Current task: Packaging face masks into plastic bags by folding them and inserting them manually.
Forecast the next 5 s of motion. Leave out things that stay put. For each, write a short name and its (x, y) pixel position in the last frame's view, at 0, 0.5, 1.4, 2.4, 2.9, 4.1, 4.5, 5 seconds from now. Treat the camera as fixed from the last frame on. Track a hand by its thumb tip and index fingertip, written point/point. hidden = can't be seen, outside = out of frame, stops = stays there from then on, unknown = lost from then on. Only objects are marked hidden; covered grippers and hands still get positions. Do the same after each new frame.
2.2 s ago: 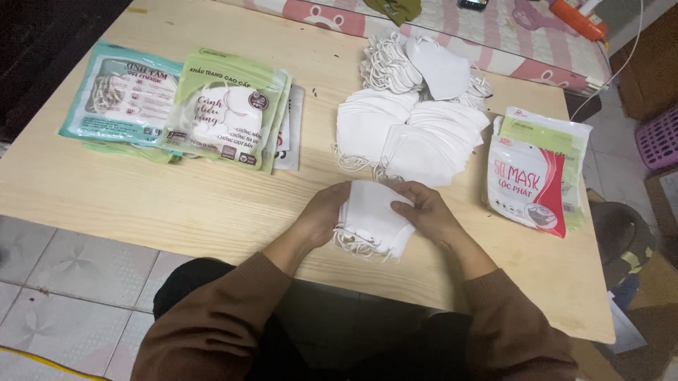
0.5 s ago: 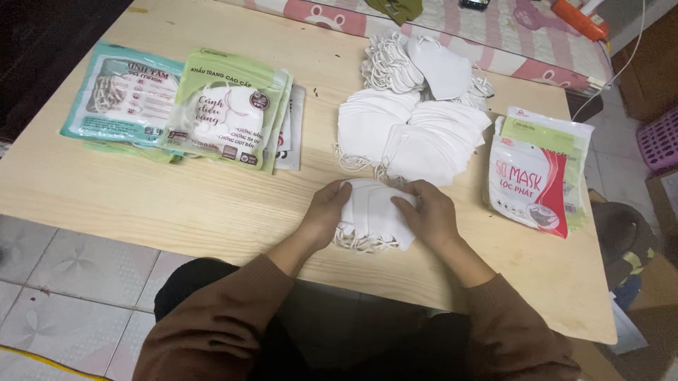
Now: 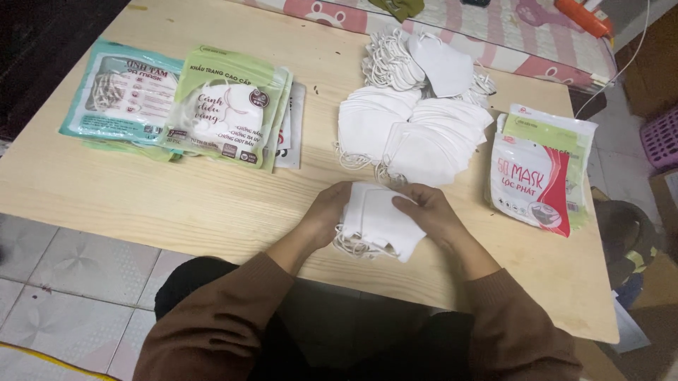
white folded face mask: hidden hidden hidden hidden (419, 157) (438, 158) (387, 206) hidden
right hand: (392, 202)/(391, 197) (398, 190)/(402, 185) (429, 175)/(445, 156) (394, 199)/(394, 196) (432, 175)/(447, 154) (473, 157)/(477, 153) (413, 191)/(414, 186) (421, 176)/(422, 170)

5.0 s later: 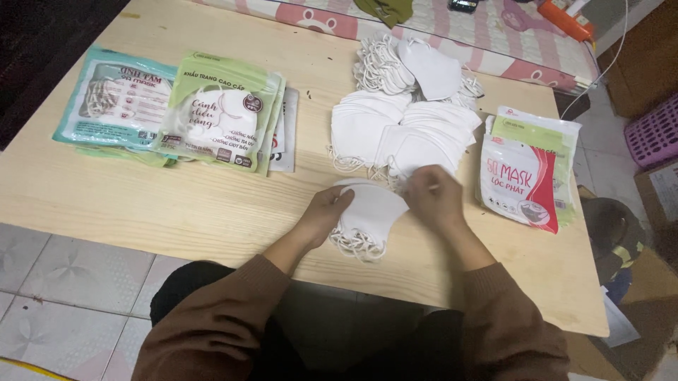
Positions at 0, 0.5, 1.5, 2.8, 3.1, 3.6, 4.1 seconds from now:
white folded face mask: hidden hidden (412, 153) (415, 173) (374, 205) hidden hidden
left hand: (353, 191)/(356, 189) (347, 190)/(354, 183) (345, 183)/(355, 175) (345, 188)/(349, 182) stops
right hand: (414, 177)/(415, 172) (440, 170)/(456, 156) (390, 195)/(389, 192) (443, 163)/(443, 159) (397, 194)/(397, 191) (414, 154)/(423, 141) (432, 143)/(439, 140)

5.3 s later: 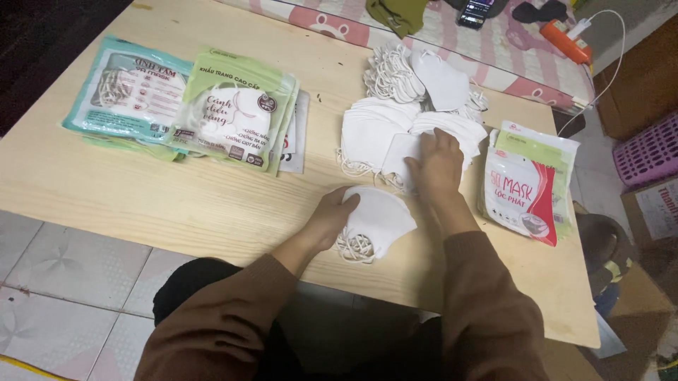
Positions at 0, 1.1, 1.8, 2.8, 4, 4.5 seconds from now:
stack of white face masks: (374, 222) (374, 227) (374, 228) (377, 224) (347, 170) (371, 205)
white folded face mask: hidden hidden (428, 163) (447, 171) hidden hidden
left hand: (362, 194)/(360, 187) (364, 204)/(368, 198) (366, 201)/(366, 201) (359, 190)/(361, 183) (316, 151)/(325, 144) (348, 182)/(355, 177)
right hand: (410, 159)/(425, 136) (441, 147)/(436, 142) (411, 184)/(407, 180) (474, 165)/(477, 163) (364, 224)/(378, 198) (429, 185)/(455, 160)

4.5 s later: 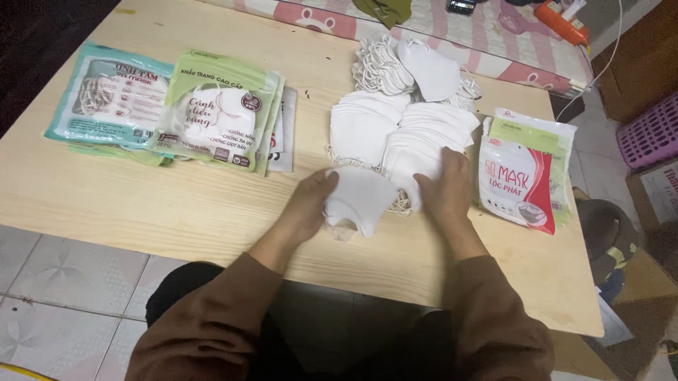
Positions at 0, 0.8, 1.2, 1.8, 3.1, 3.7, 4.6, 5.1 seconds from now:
stack of white face masks: (359, 199) (358, 213) (354, 209) (364, 209) (365, 230) (367, 237) (370, 218) (358, 215)
white folded face mask: hidden hidden hidden hidden hidden (415, 175) (410, 177) (394, 205)
left hand: (334, 176)/(342, 172) (346, 190)/(352, 186) (342, 185)/(348, 182) (345, 188)/(350, 186) (362, 204)/(369, 203) (364, 203)/(372, 203) (353, 195)/(359, 189) (346, 189)/(350, 186)
right hand: (418, 176)/(445, 149) (432, 172)/(437, 161) (437, 163)/(430, 161) (377, 197)/(374, 189) (379, 213)/(380, 196) (376, 214)/(376, 204) (432, 176)/(437, 170) (413, 191)/(416, 184)

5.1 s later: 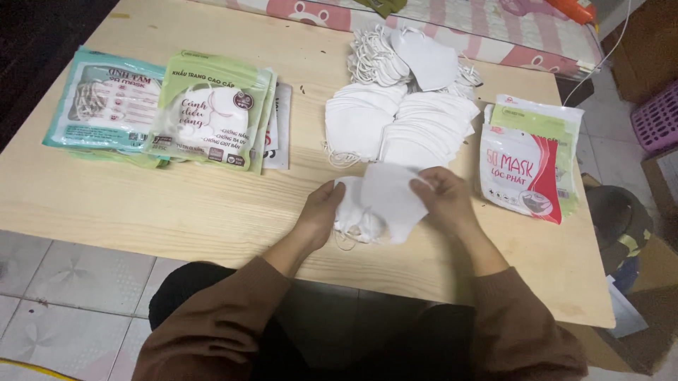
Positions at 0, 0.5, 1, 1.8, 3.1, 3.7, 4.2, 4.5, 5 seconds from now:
white folded face mask: hidden hidden hidden (409, 158) (416, 168) (374, 198) (369, 199) (389, 187) (365, 201)
right hand: (413, 183)/(416, 176) (386, 195)/(388, 191) (422, 180)/(436, 159) (390, 198)/(389, 195) (436, 166)/(445, 160) (391, 188)/(388, 184) (387, 190)/(383, 191) (414, 177)/(411, 172) (386, 194)/(381, 194)

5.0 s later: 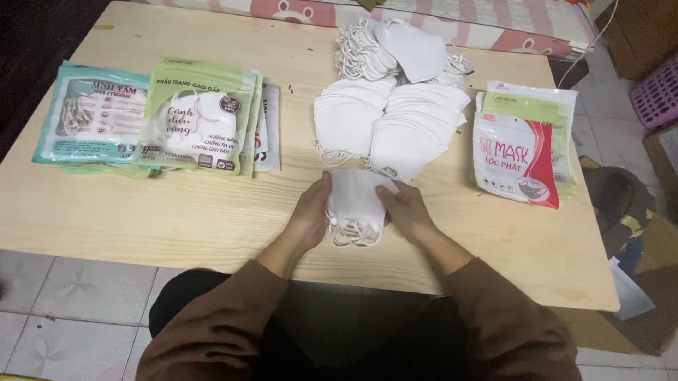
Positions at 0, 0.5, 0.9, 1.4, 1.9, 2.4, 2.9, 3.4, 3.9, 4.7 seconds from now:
stack of white face masks: (358, 205) (360, 207) (360, 209) (356, 212) (360, 209) (362, 212) (359, 209) (360, 207) (322, 163) (355, 200)
white folded face mask: (400, 149) (399, 149) (399, 150) (398, 164) (362, 201) hidden hidden hidden hidden hidden
white folded face mask: hidden hidden hidden hidden (399, 145) (395, 151) (413, 151) (362, 198) hidden hidden
left hand: (330, 172)/(338, 174) (343, 188)/(344, 178) (341, 196)/(352, 178) (339, 184)/(348, 181) (343, 184)/(347, 182) (349, 188)/(354, 188) (338, 184)/(340, 176) (334, 181)/(346, 183) (284, 150)/(295, 149) (329, 177)/(336, 178)
right hand: (380, 188)/(376, 188) (417, 164)/(430, 141) (425, 156)/(432, 146) (429, 158)/(430, 154) (396, 177)/(398, 170) (414, 162)/(428, 139) (446, 144)/(446, 142) (384, 187)/(385, 181) (355, 210)/(369, 177) (415, 159)/(434, 131)

